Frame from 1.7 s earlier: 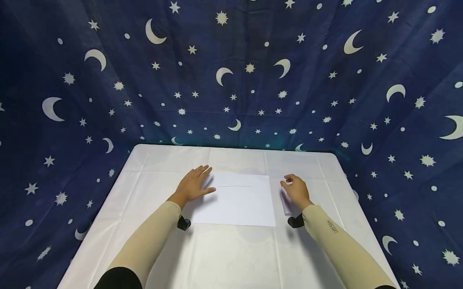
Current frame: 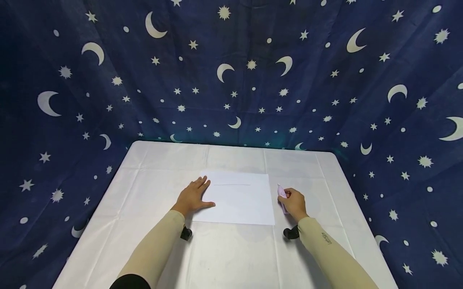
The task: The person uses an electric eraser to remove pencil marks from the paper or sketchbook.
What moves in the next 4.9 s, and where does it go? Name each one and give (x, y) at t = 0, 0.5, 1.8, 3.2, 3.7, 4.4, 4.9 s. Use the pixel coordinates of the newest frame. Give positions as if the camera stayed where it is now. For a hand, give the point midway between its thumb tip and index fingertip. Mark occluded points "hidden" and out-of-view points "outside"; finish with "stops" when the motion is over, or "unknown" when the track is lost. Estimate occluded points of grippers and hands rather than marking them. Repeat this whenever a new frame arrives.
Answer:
lilac electric eraser: (283, 197) (281, 195) (272, 190) (267, 187) stops
right hand: (283, 195) (281, 194) (271, 190) (266, 189) stops

